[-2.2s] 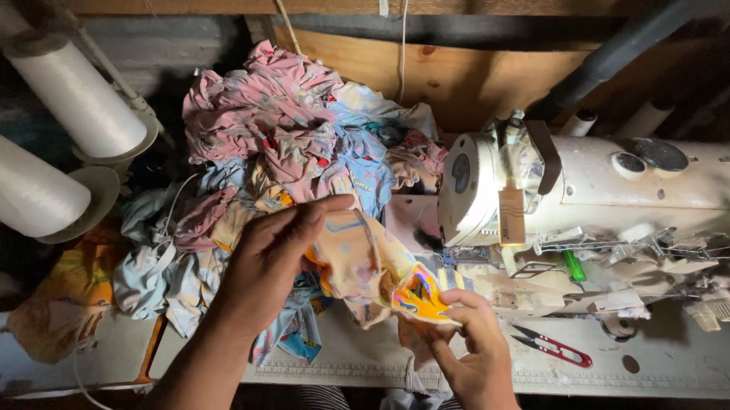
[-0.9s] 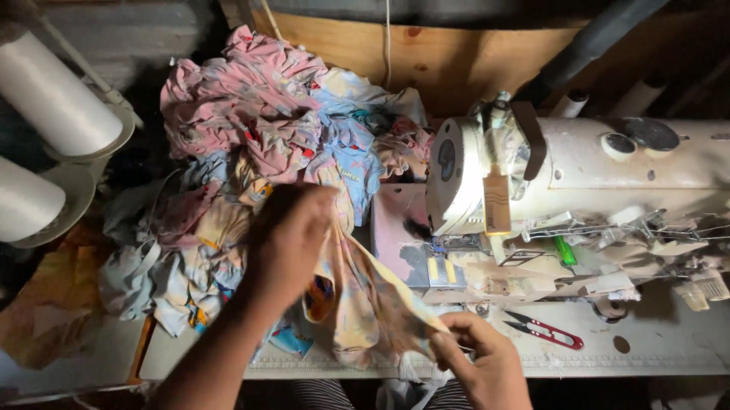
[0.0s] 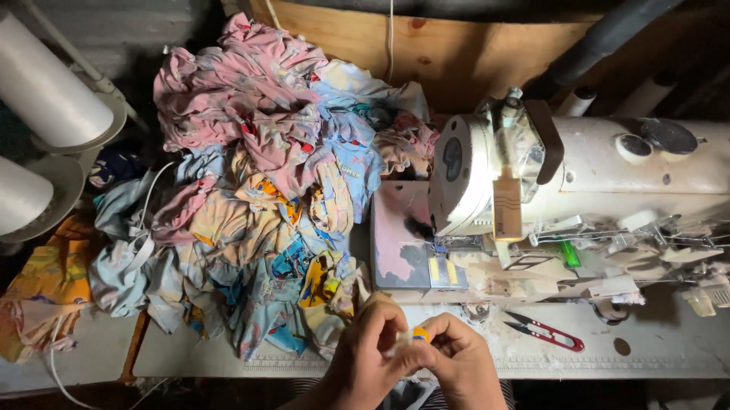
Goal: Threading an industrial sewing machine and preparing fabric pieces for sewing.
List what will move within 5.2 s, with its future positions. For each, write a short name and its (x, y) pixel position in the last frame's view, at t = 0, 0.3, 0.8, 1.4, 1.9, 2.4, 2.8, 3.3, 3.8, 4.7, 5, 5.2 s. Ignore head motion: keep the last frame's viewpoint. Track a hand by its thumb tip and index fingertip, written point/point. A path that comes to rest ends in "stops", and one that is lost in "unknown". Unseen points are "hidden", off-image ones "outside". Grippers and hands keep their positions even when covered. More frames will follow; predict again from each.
orange dinosaur-print fabric piece: (382, 325) (407, 342) (400, 345) (403, 343) (401, 350) (403, 343) (414, 349) (412, 348) (408, 347) (400, 337) (405, 338) (411, 338)
left hand: (430, 352)/(402, 332) (431, 364)/(388, 345) (378, 278)/(373, 298) (379, 301)/(390, 296) (395, 306)/(390, 311) (382, 292)/(390, 295) (411, 338)/(419, 314) (406, 331)/(421, 303) (388, 305)/(408, 295) (383, 299)/(392, 289) (378, 312)/(389, 291) (372, 309)/(382, 289)
right hand: (411, 345)/(419, 348) (422, 330)/(409, 344) (431, 325)/(434, 338) (448, 329)/(446, 336) (433, 340)/(436, 351) (440, 338)/(436, 332) (441, 355)/(432, 332) (438, 343)/(437, 320) (437, 341)/(440, 317) (427, 341)/(413, 323) (446, 335)/(436, 308) (457, 336)/(449, 305)

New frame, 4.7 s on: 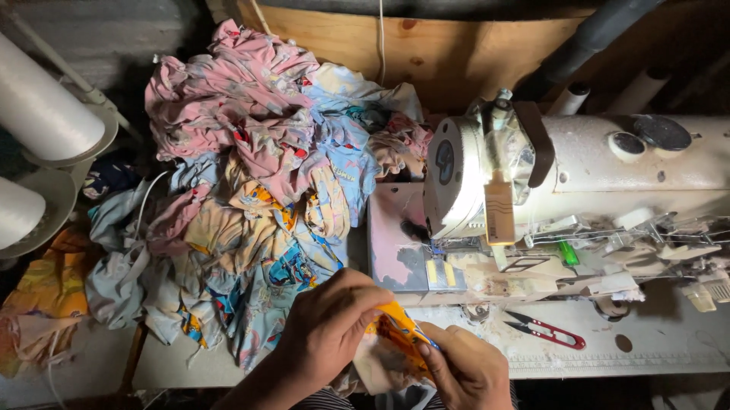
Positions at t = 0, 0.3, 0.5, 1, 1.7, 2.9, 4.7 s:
orange dinosaur-print fabric piece: (397, 342) (402, 343) (408, 342) (375, 304) (406, 287) (403, 288) (344, 304)
left hand: (379, 304)/(386, 294) (373, 318)/(383, 296) (367, 315)/(377, 295) (374, 217)/(369, 231) (420, 220)/(434, 197) (410, 188)/(399, 177) (267, 332)/(276, 327)
right hand: (424, 345)/(410, 327) (444, 338)/(433, 310) (455, 338)/(446, 308) (414, 316)/(423, 343) (443, 304)/(419, 312) (434, 303)/(413, 287) outside/(375, 409)

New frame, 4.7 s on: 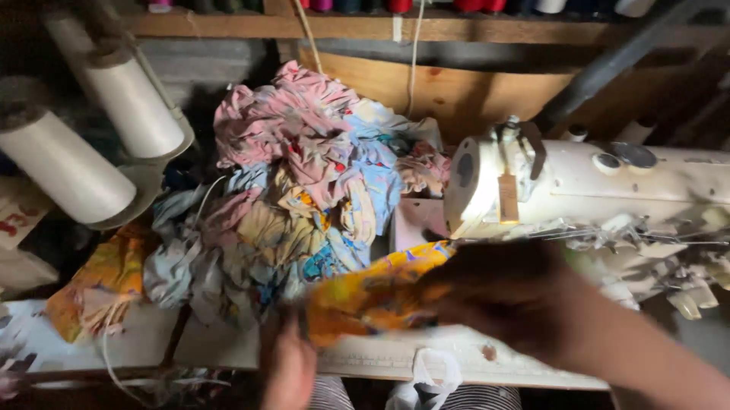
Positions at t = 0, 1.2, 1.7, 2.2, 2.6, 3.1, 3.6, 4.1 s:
orange dinosaur-print fabric piece: (371, 296) (403, 328) (396, 330) (390, 330) (387, 329) (406, 328) (398, 332) (408, 332)
left hand: (303, 314)/(310, 311) (315, 368)/(329, 347) (303, 360)/(320, 342) unknown
right hand: (436, 321)/(420, 311) (456, 306)/(436, 311) (446, 322)/(427, 330) (445, 325)/(426, 320) (446, 313)/(426, 308) (446, 303)/(425, 300) (448, 297)/(428, 296) (451, 295)/(429, 291)

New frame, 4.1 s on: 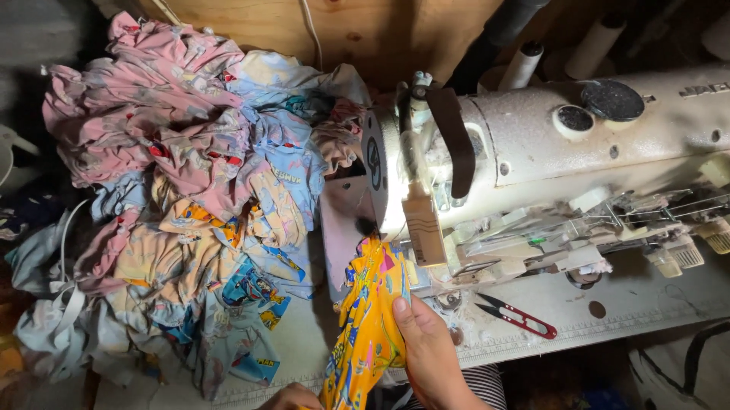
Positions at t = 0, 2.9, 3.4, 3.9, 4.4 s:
orange dinosaur-print fabric piece: (367, 325) (323, 282) (323, 282) (347, 283) (351, 283)

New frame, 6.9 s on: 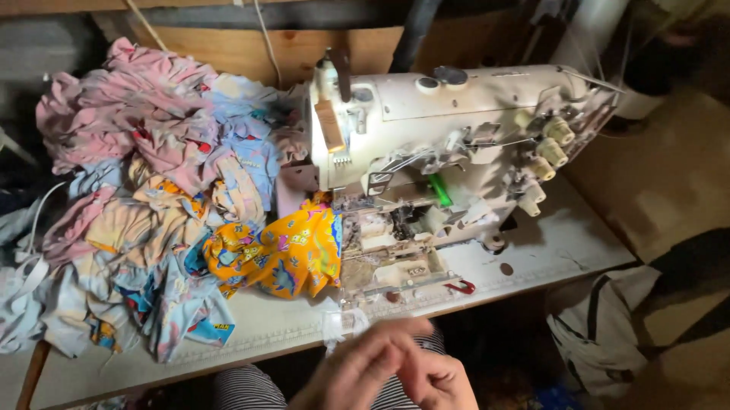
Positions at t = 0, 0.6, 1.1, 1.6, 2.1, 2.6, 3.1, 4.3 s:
orange dinosaur-print fabric piece: (283, 256) (283, 256) (283, 256) (283, 256) (283, 256) (283, 256) (268, 258) (289, 262)
thin white sewing thread: hidden hidden hidden (378, 294) (363, 235) (346, 230) (343, 228) (347, 224)
left hand: (387, 350)/(421, 326) (362, 334)/(375, 325) (428, 361)/(460, 317) (369, 293)/(367, 297) (350, 210)/(332, 242) (345, 214)/(333, 242) (331, 218)/(323, 215) (331, 221)/(326, 216)
right hand: (402, 371)/(384, 372) outside (502, 375)/(484, 323) (390, 306)/(386, 312) (380, 243)/(376, 240) (345, 239)/(350, 218) (348, 229)/(347, 235) (349, 233)/(353, 244)

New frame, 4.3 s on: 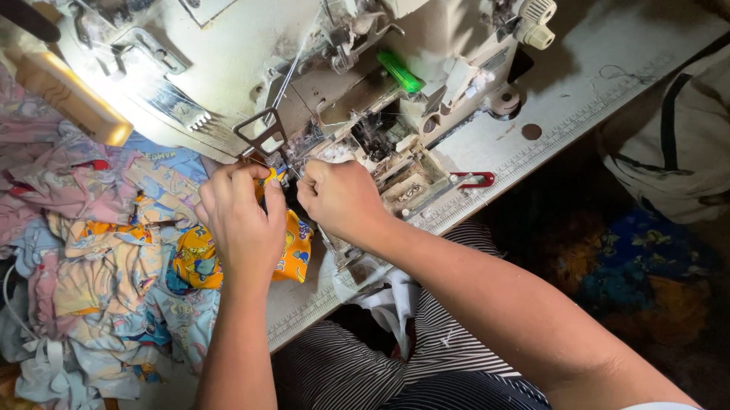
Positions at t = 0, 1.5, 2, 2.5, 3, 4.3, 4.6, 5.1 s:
right hand: (305, 185)/(317, 196) (301, 179)/(312, 190) (300, 183)/(308, 193) (298, 183)/(296, 193) stops

